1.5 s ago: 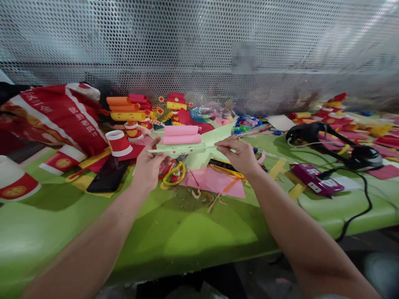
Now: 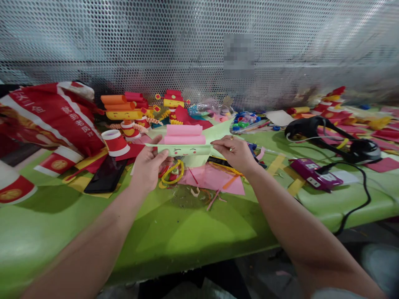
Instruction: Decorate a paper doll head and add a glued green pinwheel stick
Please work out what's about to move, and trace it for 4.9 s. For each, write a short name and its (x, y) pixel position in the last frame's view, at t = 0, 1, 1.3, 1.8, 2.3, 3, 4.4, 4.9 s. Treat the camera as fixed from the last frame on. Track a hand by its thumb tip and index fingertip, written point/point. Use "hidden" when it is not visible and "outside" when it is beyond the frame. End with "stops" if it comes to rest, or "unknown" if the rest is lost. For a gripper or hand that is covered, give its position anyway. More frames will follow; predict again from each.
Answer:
left hand: (172, 153)/(166, 137) (173, 153)/(169, 142) (173, 153)/(169, 147) (172, 152)/(167, 144) (173, 154)/(168, 145) (174, 154)/(169, 146) (168, 152)/(164, 146) (169, 152)/(162, 136)
right hand: (214, 146)/(208, 147) (212, 148)/(206, 149) (212, 148)/(208, 148) (211, 145)/(212, 139) (208, 148)/(206, 145) (206, 148)/(208, 148) (209, 146)/(205, 142) (206, 149)/(203, 148)

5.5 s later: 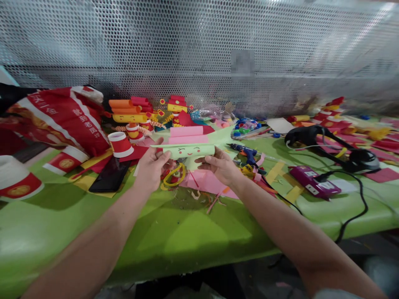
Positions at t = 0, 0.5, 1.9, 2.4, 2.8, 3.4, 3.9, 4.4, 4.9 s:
green paper doll head with pink rolls and stick: (187, 144) (176, 137) (156, 143) (155, 148) (160, 154) (155, 156) stops
left hand: (174, 153)/(167, 141) (163, 147)/(155, 137) (143, 151)/(137, 148) (140, 152)/(133, 149) (149, 151)/(146, 142) (173, 169)/(172, 164) (176, 177)/(177, 174) (171, 179)/(175, 173) (168, 177)/(170, 168)
right hand: (205, 158)/(205, 151) (212, 149)/(215, 157) (205, 159)/(204, 160) (202, 166)/(199, 163) (205, 165)/(202, 169) (202, 166)/(202, 172) (200, 165)/(201, 172) (202, 165)/(201, 170) (203, 163)/(202, 167)

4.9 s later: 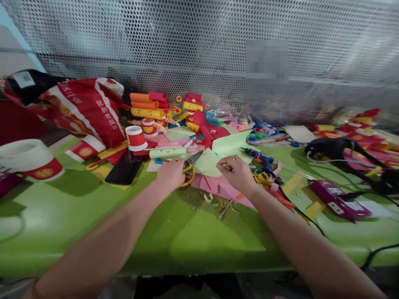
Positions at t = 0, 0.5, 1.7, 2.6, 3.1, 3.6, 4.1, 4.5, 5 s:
scissors with red and yellow handles: (188, 164) (190, 159) (199, 158) (229, 194) (229, 195) (221, 186) (219, 188) (227, 199) (242, 223)
left hand: (180, 174)/(183, 165) (188, 167)/(183, 156) (189, 171)/(196, 153) (207, 192)/(223, 179) (211, 194)/(224, 180) (204, 187)/(219, 172) (203, 186)/(217, 171) (211, 193)/(225, 179) (221, 214)/(240, 203)
right hand: (218, 165)/(216, 168) (217, 163)/(217, 170) (217, 164)/(214, 166) (187, 154)/(187, 159) (174, 158)/(176, 163) (187, 143)/(189, 149) (172, 142)/(176, 146) (201, 144)/(200, 145) (224, 164)/(220, 164)

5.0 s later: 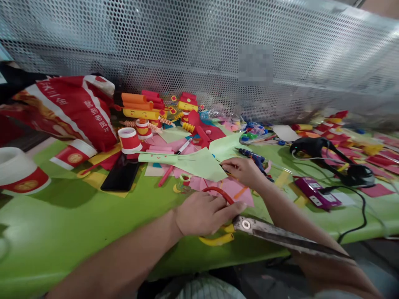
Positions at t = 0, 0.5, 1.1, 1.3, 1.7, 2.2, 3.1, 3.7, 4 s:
scissors with red and yellow handles: (245, 224) (242, 223) (235, 210) (236, 211) (231, 203) (225, 189) (219, 180) (195, 168) (179, 156)
large triangular red paper sheet: (140, 150) (140, 150) (140, 150) (140, 150) (140, 150) (147, 151) (152, 142) (195, 122) (209, 135)
left hand: (225, 217)/(242, 206) (222, 219)/(239, 206) (217, 210)/(233, 194) (218, 212)/(232, 195) (213, 205)/(227, 183) (209, 193)/(219, 172) (204, 192)/(212, 167) (199, 177)/(197, 166) (195, 162)/(186, 159)
right hand: (223, 166)/(218, 167) (221, 173)/(223, 181) (222, 174)/(220, 179) (222, 174)/(219, 178) (174, 159)/(170, 159) (157, 151)/(159, 155) (165, 139)/(164, 140) (203, 132)/(206, 132) (218, 149)/(219, 148)

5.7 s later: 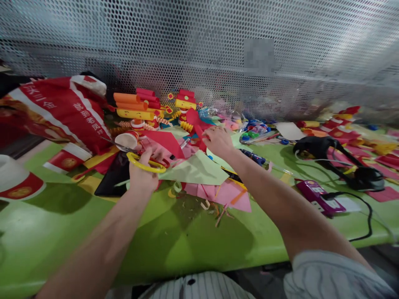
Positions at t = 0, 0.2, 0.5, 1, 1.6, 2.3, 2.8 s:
scissors with red and yellow handles: (133, 155) (134, 153) (151, 154) (182, 166) (179, 166) (179, 165) (186, 170)
small red paper scrap: (201, 130) (200, 131) (196, 133) (203, 171) (200, 173) (201, 175) (203, 172)
left hand: (154, 146)/(147, 148) (156, 148)/(144, 146) (171, 157)/(158, 147) (201, 177)/(192, 162) (197, 176)/(188, 163) (196, 175)/(189, 163) (205, 181)/(193, 167)
right hand: (206, 139)/(202, 138) (199, 144)/(201, 142) (198, 134)/(198, 135) (203, 167)/(205, 170) (212, 164)/(205, 166) (209, 166)/(208, 172) (213, 164)/(211, 169)

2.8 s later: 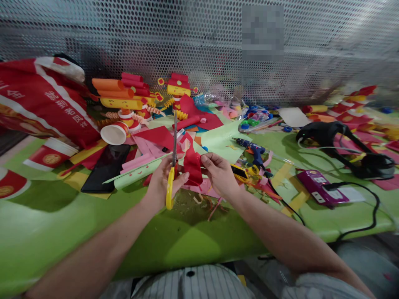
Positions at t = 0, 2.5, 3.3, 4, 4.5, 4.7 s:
scissors with red and yellow handles: (173, 164) (183, 167) (183, 167) (182, 167) (183, 169) (184, 169)
small red paper scrap: (192, 166) (225, 140) (214, 151) (214, 148) (219, 151) (219, 151)
left hand: (194, 176)/(182, 161) (178, 182)/(181, 163) (169, 182)/(176, 158) (170, 179)/(177, 161) (170, 181)/(178, 158) (171, 183)/(181, 159)
right hand: (202, 157)/(201, 163) (231, 135)/(222, 136) (217, 155)/(205, 143) (213, 153)/(207, 146) (219, 154)/(215, 155) (220, 156)/(217, 158)

